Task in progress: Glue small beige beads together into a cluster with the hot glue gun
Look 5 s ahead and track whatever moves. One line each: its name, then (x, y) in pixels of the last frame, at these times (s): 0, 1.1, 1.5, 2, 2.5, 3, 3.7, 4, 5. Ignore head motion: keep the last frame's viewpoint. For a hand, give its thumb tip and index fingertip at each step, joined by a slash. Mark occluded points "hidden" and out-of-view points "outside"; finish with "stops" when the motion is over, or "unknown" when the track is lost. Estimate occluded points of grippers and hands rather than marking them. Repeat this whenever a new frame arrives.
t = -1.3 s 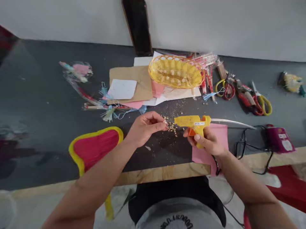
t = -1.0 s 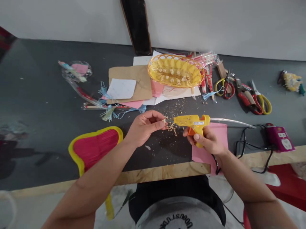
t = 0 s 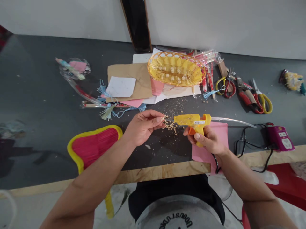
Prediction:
yellow hot glue gun: (195, 122) (194, 122) (194, 122) (194, 122) (194, 122) (194, 122) (204, 104) (206, 106) (198, 107)
right hand: (195, 135)/(187, 133) (194, 135)/(191, 140) (193, 135)/(191, 140) (194, 135)/(190, 139) (193, 135)/(191, 141) (193, 136)/(190, 140) (204, 110)/(204, 106) (205, 111)/(206, 106) (175, 119)/(172, 120)

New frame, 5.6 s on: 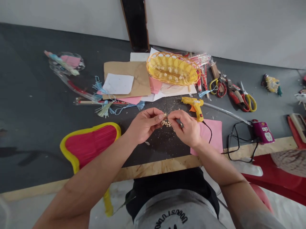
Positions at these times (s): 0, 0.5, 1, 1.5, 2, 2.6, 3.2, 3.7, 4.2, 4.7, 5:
beige bead cluster: (165, 115) (167, 118) stops
left hand: (167, 116)/(163, 117) (168, 118)/(164, 119) (169, 118)/(164, 120) (169, 120)/(165, 120) (169, 120)/(164, 120) (170, 122)/(164, 121) (170, 121)/(165, 120) (171, 121)/(165, 120) (171, 122)/(164, 121) (169, 120)/(165, 118) (168, 120)/(165, 117)
right hand: (172, 119)/(168, 121) (172, 118)/(170, 123) (171, 118)/(168, 120) (171, 119)/(169, 122) (170, 120)/(170, 121) (170, 120)/(170, 124) (171, 120)/(171, 124) (172, 121)/(171, 124) (171, 120)/(170, 124) (175, 118)/(171, 115) (170, 121)/(168, 119)

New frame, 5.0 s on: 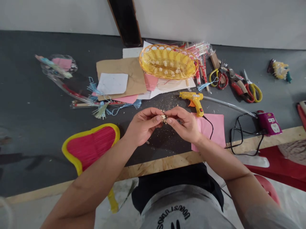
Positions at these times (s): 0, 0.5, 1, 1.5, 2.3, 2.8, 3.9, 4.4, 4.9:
right hand: (166, 119)/(164, 117) (182, 106)/(179, 115) (169, 117)/(167, 118) (186, 102)/(183, 114) (167, 119)/(163, 119) (167, 118)/(164, 119) (164, 122)/(160, 118) (168, 119)/(162, 116) (167, 119)/(162, 116)

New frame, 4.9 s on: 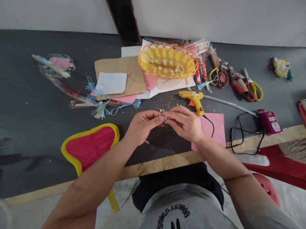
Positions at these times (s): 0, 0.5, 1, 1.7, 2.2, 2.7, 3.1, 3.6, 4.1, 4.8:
yellow hot glue gun: (194, 98) (194, 98) (194, 98) (194, 98) (206, 90) (197, 102) (192, 107) (191, 109) stops
beige bead cluster: (166, 118) (165, 120) (160, 114) (158, 118) (159, 114) (156, 111) stops
left hand: (167, 118)/(165, 118) (167, 121)/(164, 122) (164, 114)/(159, 115) (161, 120)/(156, 117) (160, 114)/(160, 111) (156, 111)/(155, 107) (158, 111)/(157, 109) (159, 112)/(157, 109) (158, 111)/(157, 109) (157, 112)/(155, 107)
right hand: (167, 119)/(161, 116) (167, 120)/(161, 118) (179, 110)/(172, 99) (195, 106)/(199, 106) (209, 98)/(206, 99) (202, 111)/(198, 104) (198, 116)/(193, 111) (197, 118)/(191, 110) stops

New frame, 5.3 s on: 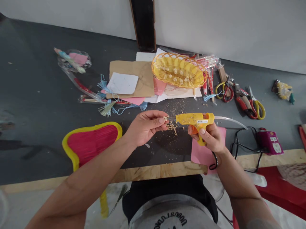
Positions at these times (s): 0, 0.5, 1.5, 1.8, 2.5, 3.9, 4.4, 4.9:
yellow hot glue gun: (198, 122) (198, 121) (198, 121) (198, 121) (197, 121) (214, 114) (213, 139) (207, 121)
right hand: (200, 130)/(196, 123) (201, 130)/(196, 121) (199, 131)/(196, 126) (199, 131)/(196, 127) (198, 130)/(196, 125) (221, 116)/(212, 113) (220, 138)/(218, 130) (219, 118)/(218, 118)

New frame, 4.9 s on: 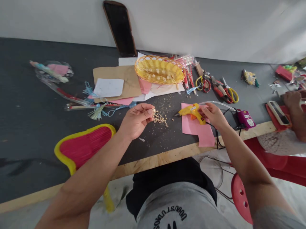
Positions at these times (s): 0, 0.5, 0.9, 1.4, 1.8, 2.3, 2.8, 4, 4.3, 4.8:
beige bead cluster: (154, 111) (153, 110) (154, 111) (156, 113) (157, 113) (158, 116) stops
left hand: (155, 112)/(151, 109) (154, 110)/(151, 107) (155, 111)/(152, 108) (157, 113)/(154, 110) (159, 114)/(155, 111) (160, 117)/(157, 114) (161, 117)/(156, 115) (159, 116)/(156, 114) (160, 117)/(157, 114) (161, 116)/(159, 114)
right hand: (200, 105)/(201, 107) (173, 117)/(170, 119) (164, 116)/(164, 118) (166, 112)/(163, 114) (162, 114)/(160, 117) (163, 114)/(160, 118) (163, 115)/(161, 119) (161, 117)/(158, 117) (162, 116)/(158, 118) (164, 115)/(161, 119)

